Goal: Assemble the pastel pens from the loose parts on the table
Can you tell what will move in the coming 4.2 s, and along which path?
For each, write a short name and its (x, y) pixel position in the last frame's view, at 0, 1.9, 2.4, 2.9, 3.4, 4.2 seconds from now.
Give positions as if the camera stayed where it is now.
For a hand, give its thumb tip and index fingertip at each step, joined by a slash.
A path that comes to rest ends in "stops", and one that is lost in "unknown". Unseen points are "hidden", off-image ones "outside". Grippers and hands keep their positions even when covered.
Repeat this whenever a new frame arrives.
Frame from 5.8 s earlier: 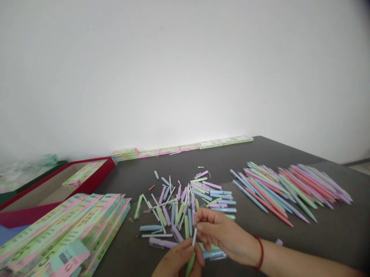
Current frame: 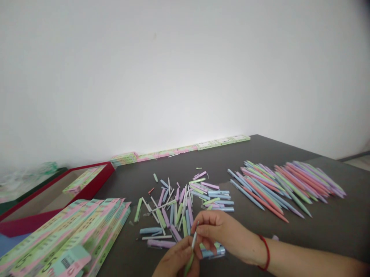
green pen barrel: (189, 263) hidden hidden (180, 250) (186, 270) hidden
white pen refill: (194, 240) hidden hidden (180, 226) (193, 236) (219, 204)
right hand: (194, 230)/(194, 234) (211, 214)/(210, 215) (210, 228)/(211, 225) (211, 225)/(214, 226) (190, 222)/(190, 230) (225, 189)/(221, 199)

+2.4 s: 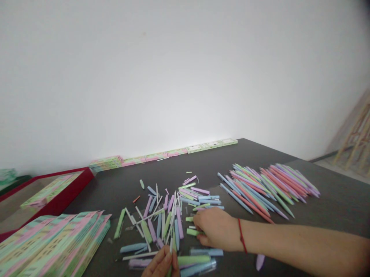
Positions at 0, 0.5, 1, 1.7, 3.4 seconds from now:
green pen barrel: hidden (167, 270) outside hidden (179, 228)
white pen refill: hidden (168, 240) (182, 251) (209, 212) (284, 258)
right hand: (201, 238)/(201, 235) (202, 235)/(205, 237) (179, 236)/(178, 244) (216, 195)/(212, 206) (260, 219)/(262, 226)

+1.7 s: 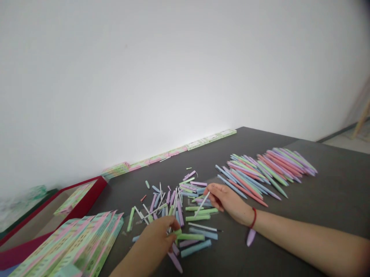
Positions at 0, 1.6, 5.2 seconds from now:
white pen refill: (203, 202) (277, 236) (243, 231)
left hand: (179, 238)/(182, 235) (181, 228)/(185, 228) unknown
right hand: (207, 187)/(206, 197) (254, 204)/(257, 210) (236, 226)/(237, 228)

